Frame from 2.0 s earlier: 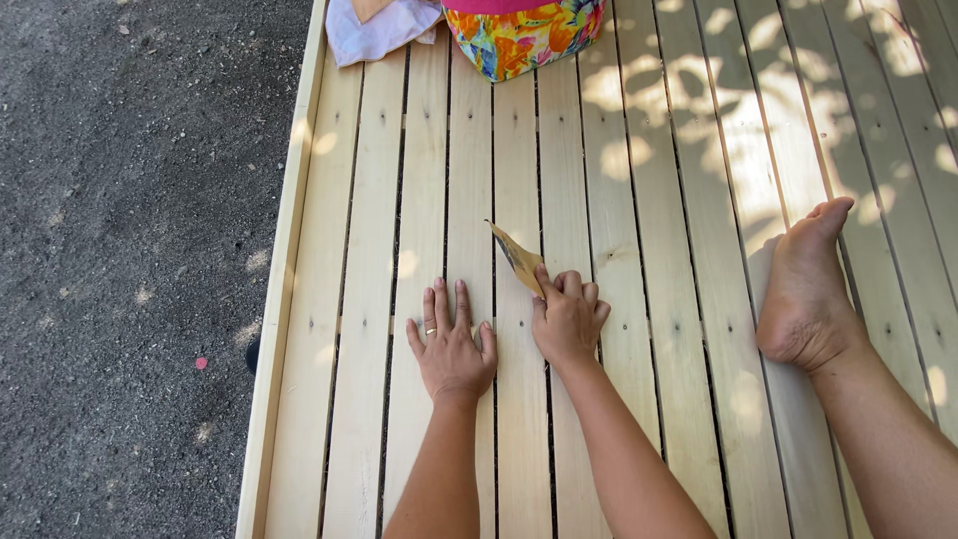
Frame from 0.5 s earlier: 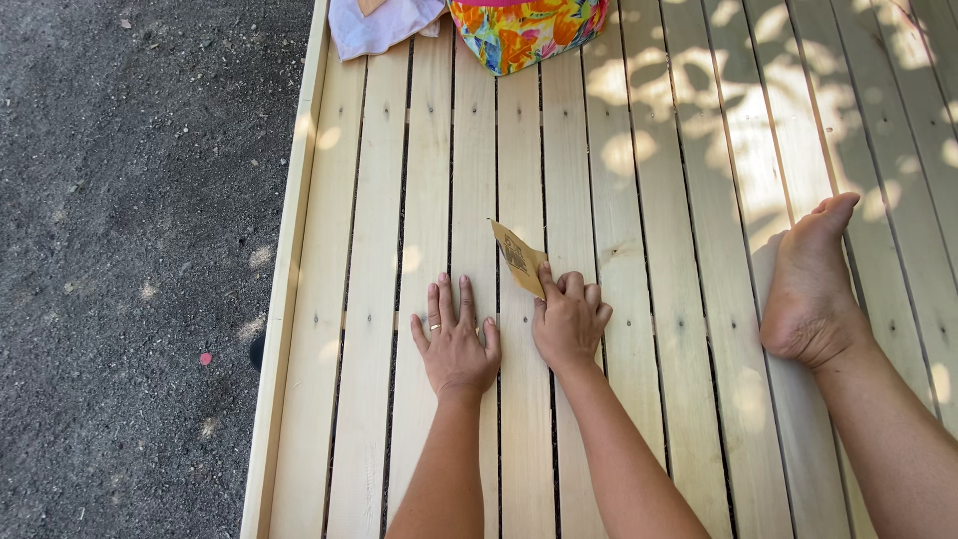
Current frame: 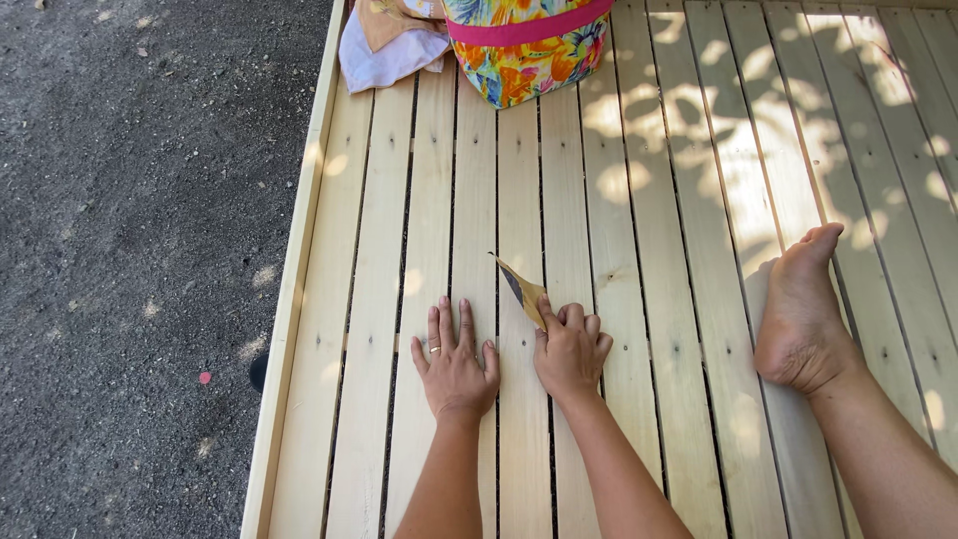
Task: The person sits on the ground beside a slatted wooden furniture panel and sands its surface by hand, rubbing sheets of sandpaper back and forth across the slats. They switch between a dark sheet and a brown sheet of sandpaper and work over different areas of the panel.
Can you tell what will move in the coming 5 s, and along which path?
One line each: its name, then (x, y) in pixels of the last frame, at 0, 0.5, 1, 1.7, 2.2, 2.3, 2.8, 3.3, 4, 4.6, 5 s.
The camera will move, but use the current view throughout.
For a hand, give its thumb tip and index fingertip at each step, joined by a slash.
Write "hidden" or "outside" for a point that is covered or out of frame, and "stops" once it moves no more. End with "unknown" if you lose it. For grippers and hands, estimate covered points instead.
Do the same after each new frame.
black sandpaper sheet with brown backing: (525, 293) (516, 277) (525, 300) (513, 298) (590, 241) (555, 230) (515, 286) (521, 293) (519, 292) (521, 265) (586, 236)
right hand: (539, 323)/(540, 294) (540, 324)/(540, 293) (541, 332)/(541, 299) (539, 332)/(539, 295) (567, 286)/(569, 285) (557, 283)/(560, 274) (537, 327)/(541, 297) (537, 325)/(541, 290) (537, 325)/(540, 292) (541, 302)/(543, 277) (570, 280)/(566, 281)

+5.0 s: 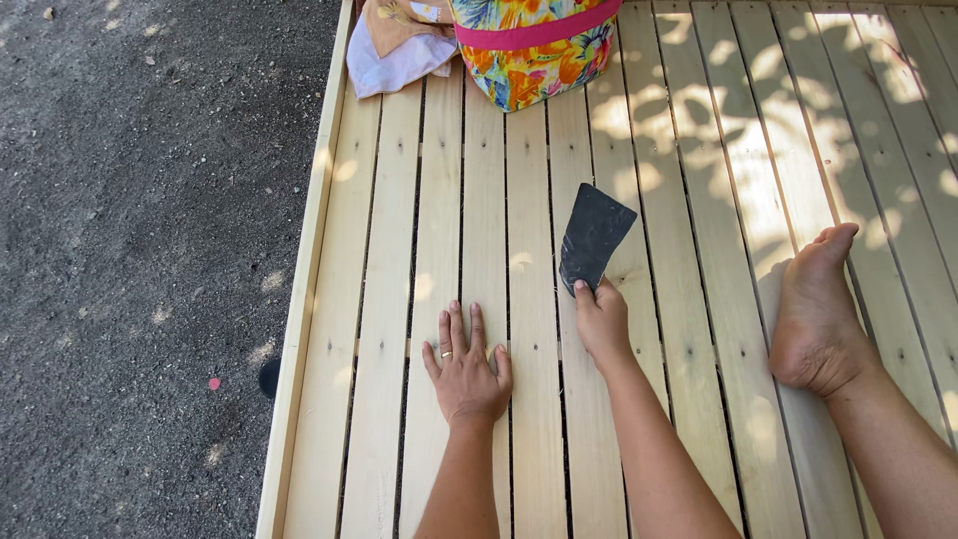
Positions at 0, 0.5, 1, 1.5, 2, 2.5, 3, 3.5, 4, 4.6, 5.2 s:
black sandpaper sheet with brown backing: (594, 238) (532, 292) (603, 287) (552, 266) (537, 287) (538, 273) (540, 283) (540, 271) (544, 291) (576, 257) (558, 260)
right hand: (579, 282)/(575, 284) (548, 325)/(562, 306) (565, 315)/(573, 317) (554, 311)/(554, 291) (557, 328)/(552, 293) (559, 323)/(553, 290) (557, 325)/(551, 291) (556, 323)/(551, 292) (557, 335)/(551, 298) (555, 299)/(567, 292) (557, 305)/(561, 303)

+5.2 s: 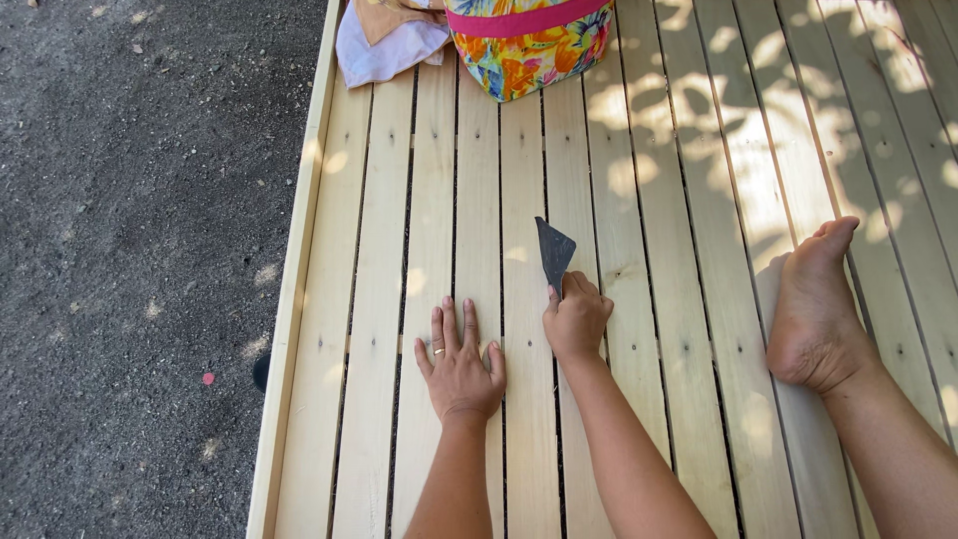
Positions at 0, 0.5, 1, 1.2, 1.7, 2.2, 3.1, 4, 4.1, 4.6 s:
black sandpaper sheet with brown backing: (554, 253) (541, 276) (554, 255) (552, 269) (543, 270) (540, 241) (534, 245) (544, 221) (539, 216) (533, 241)
right hand: (553, 299)/(558, 297) (553, 301)/(556, 292) (554, 290)/(558, 282) (555, 290)/(564, 289) (556, 296)/(559, 291) (555, 284)/(557, 280) (556, 284)/(554, 275) (554, 252)/(557, 248) (552, 254)/(555, 250) (552, 267)/(550, 261)

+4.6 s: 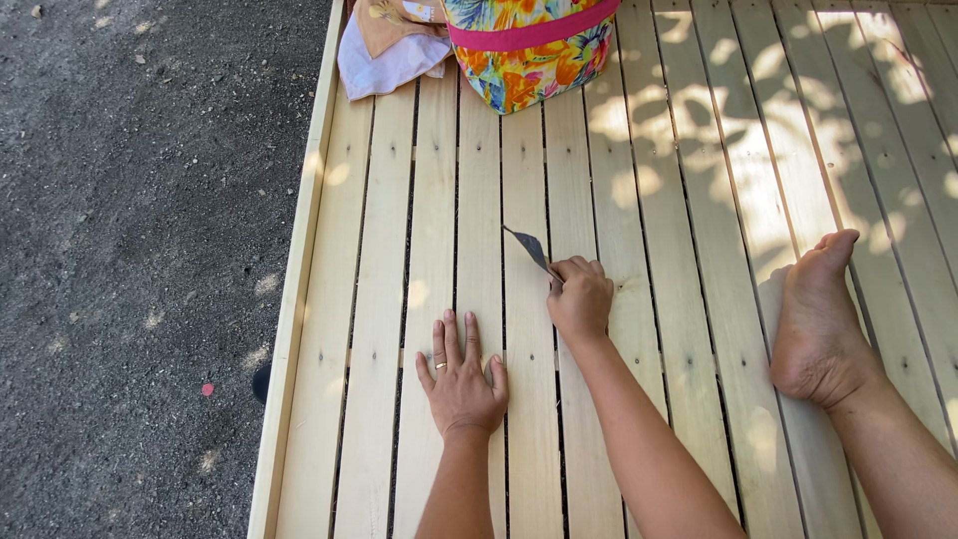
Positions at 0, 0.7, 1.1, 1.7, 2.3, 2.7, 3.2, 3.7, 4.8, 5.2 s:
black sandpaper sheet with brown backing: (534, 252) (536, 242) (538, 248) (529, 232) (530, 285) (532, 223) (528, 223) (530, 297) (511, 208) (530, 372)
right hand: (553, 277)/(552, 271) (554, 274)/(554, 269) (555, 277)/(555, 273) (551, 264)/(550, 260) (558, 308)/(547, 290) (551, 258)/(550, 253) (551, 252)/(549, 245) (560, 321)/(549, 304) (513, 241)/(530, 203) (543, 401)/(551, 351)

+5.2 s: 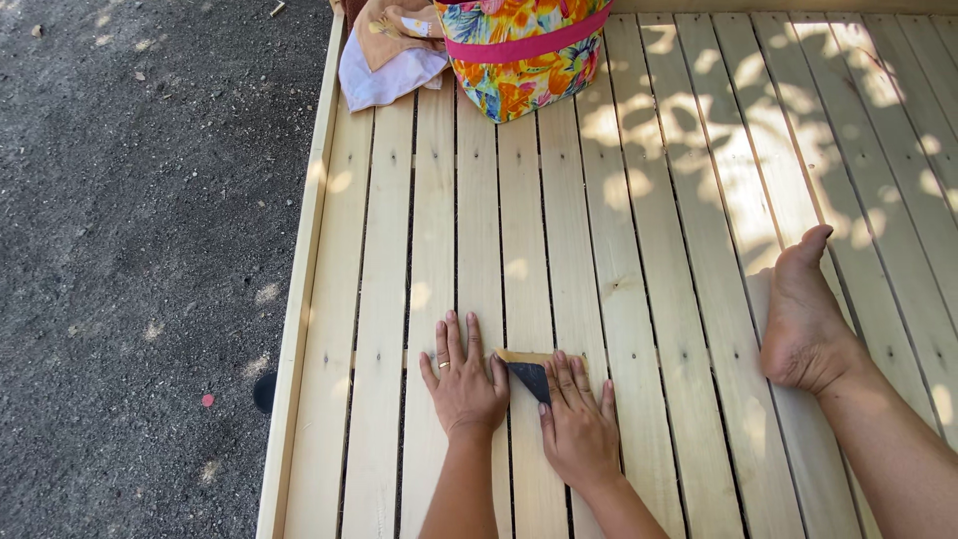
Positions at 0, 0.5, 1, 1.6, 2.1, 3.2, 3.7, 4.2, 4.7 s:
black sandpaper sheet with brown backing: (530, 373) (510, 266) (526, 304) (529, 340) (597, 340) (678, 233) (760, 296) (767, 326) (626, 275)
left hand: (493, 358)/(468, 314) (488, 356)/(470, 314) (486, 356)/(473, 315) (484, 352)/(472, 310) (483, 349)/(468, 311) (565, 250)/(576, 254) (615, 295)/(624, 295) (622, 303)/(636, 307) (496, 314)/(503, 303)
right hand: (544, 401)/(550, 352) (523, 296)/(527, 256) (539, 337)/(546, 295) (533, 378)/(555, 330) (597, 370)/(601, 349) (728, 266)/(683, 251) (770, 305)/(738, 266) (820, 361)/(816, 313) (613, 273)/(616, 254)

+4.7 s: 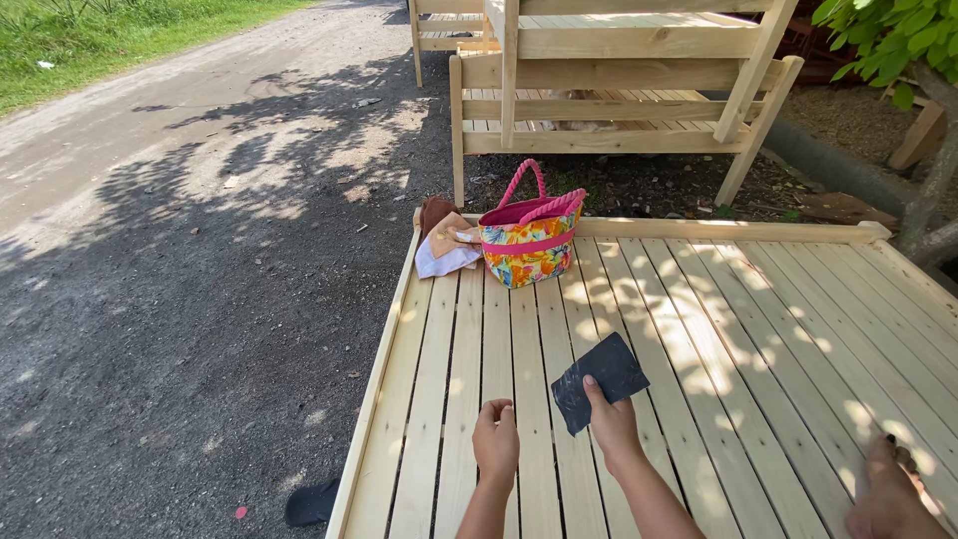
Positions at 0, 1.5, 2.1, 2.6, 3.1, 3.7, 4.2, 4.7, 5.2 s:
black sandpaper sheet with brown backing: (599, 382) (613, 449) (602, 449) (599, 449) (596, 448) (592, 449) (593, 449) (644, 458) (653, 422)
left hand: (508, 409)/(513, 404) (543, 451)/(524, 416) (535, 425)/(532, 417) (526, 427)/(528, 429) (533, 436)/(530, 432) (530, 429)/(529, 393) (557, 436)/(554, 401) (573, 475)/(566, 436) (553, 450)/(531, 417)
right hand: (588, 377)/(592, 370) (598, 453)/(598, 437) (589, 452)/(587, 440) (587, 452)/(584, 443) (584, 451)/(584, 444) (583, 451)/(586, 440) (584, 451)/(586, 440) (624, 455)/(622, 450) (636, 432)/(637, 439)

